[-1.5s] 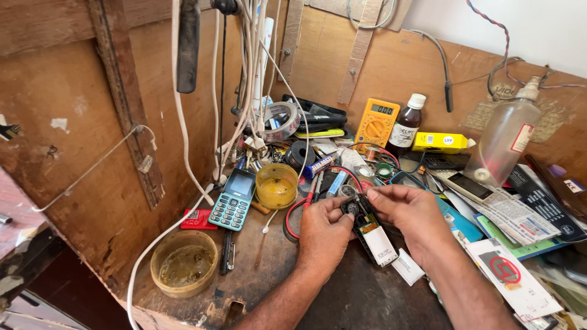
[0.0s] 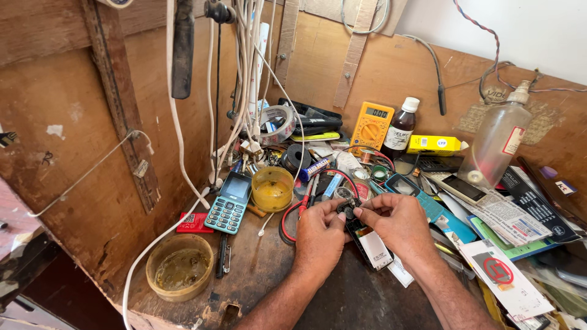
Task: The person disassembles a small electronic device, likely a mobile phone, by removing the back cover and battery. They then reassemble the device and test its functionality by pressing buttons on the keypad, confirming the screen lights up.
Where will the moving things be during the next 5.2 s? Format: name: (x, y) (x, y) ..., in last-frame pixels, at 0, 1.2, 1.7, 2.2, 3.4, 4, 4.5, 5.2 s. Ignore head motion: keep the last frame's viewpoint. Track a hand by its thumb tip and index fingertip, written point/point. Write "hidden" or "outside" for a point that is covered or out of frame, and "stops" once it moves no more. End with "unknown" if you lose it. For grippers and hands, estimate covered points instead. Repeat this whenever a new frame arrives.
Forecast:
black phone housing: (365, 237) (363, 237) (362, 236) (363, 237) (366, 238) (367, 242) (368, 245) (370, 260)
phone circuit board with white-backed screen: (372, 244) (373, 244) (372, 246) (373, 246) (376, 246) (376, 252) (385, 248) (389, 250)
left hand: (344, 214)/(347, 202) (343, 214)/(346, 202) (341, 215)/(345, 200) (341, 216)/(346, 201) (345, 217)/(350, 202) (344, 219)/(350, 203) (341, 225)/(347, 205) (338, 225)/(340, 209)
right hand: (357, 213)/(364, 213) (361, 216)/(361, 213) (361, 217)/(364, 214) (362, 215)/(365, 213) (369, 218)/(369, 211) (370, 230)/(369, 225) (385, 221)/(382, 218) (381, 224)/(375, 219)

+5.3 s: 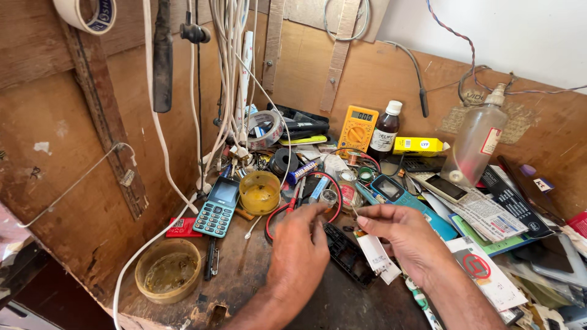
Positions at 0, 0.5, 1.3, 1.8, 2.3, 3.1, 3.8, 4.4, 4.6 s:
black phone housing: (349, 256) (349, 256) (347, 256) (342, 247) (344, 249) (363, 237) (370, 234) (363, 242) (364, 240)
phone circuit board with white-backed screen: (371, 248) (358, 248) (354, 247) (354, 245) (355, 250) (366, 248) (365, 237) (365, 241) (369, 238)
left hand: (318, 220)/(322, 208) (332, 224)/(335, 227) (321, 229)/(322, 226) (323, 230)/(318, 224) (321, 224)/(317, 223) (339, 210)/(344, 212) (339, 214)/(348, 208) (334, 217)/(345, 211) (336, 220)/(344, 211)
right hand: (362, 222)/(356, 218) (346, 222)/(340, 217) (337, 258)/(349, 244) (335, 257)/(349, 226) (345, 270)/(348, 232) (361, 246)/(363, 235) (364, 219)/(359, 217) (361, 225)/(358, 223) (357, 243)/(362, 228)

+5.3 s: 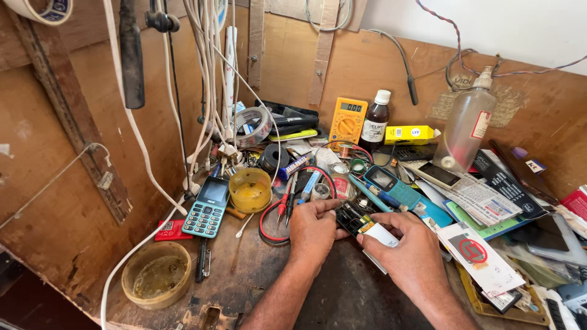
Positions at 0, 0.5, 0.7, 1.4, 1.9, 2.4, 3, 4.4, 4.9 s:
left hand: (331, 212)/(341, 202) (331, 211)/(341, 201) (331, 211)/(341, 202) (339, 205)/(339, 205) (342, 204)/(341, 205) stops
right hand: (362, 239)/(374, 221) (359, 236)/(371, 216) (360, 237)/(374, 216) (367, 246)/(375, 223) (365, 247)/(373, 224) (363, 246)/(372, 223) (361, 244)/(371, 221) (369, 219)/(371, 210) (352, 218)/(359, 218)

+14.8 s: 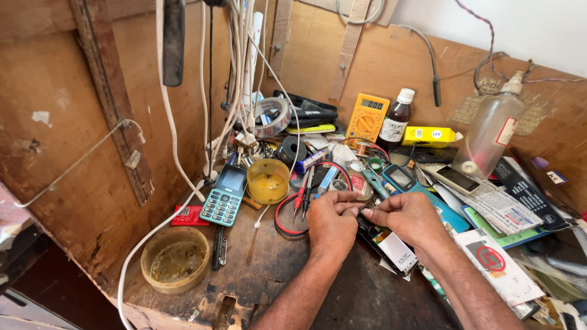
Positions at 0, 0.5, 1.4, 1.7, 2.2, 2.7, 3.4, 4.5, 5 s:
black phone housing: (384, 241) (387, 238) (367, 230) (364, 238) (363, 233) (358, 234) stops
phone circuit board with white-backed screen: (393, 248) (394, 244) (360, 234) (356, 239) (354, 235) stops
metal tweezers: hidden hidden hidden (395, 227) (405, 230) (385, 214) (386, 217) (383, 214) (382, 214)
left hand: (355, 209)/(357, 197) (358, 195)/(359, 194) (370, 251)/(358, 207) (363, 257)/(350, 212) (358, 254)/(348, 210) (357, 253)/(346, 211) stops
right hand: (367, 215)/(376, 221) (380, 206)/(384, 214) (389, 216)/(385, 218) (384, 266)/(394, 246) (400, 233)/(405, 226) (372, 221)/(364, 208) (375, 227)/(372, 215) (371, 221)/(371, 216) (368, 221)/(369, 219)

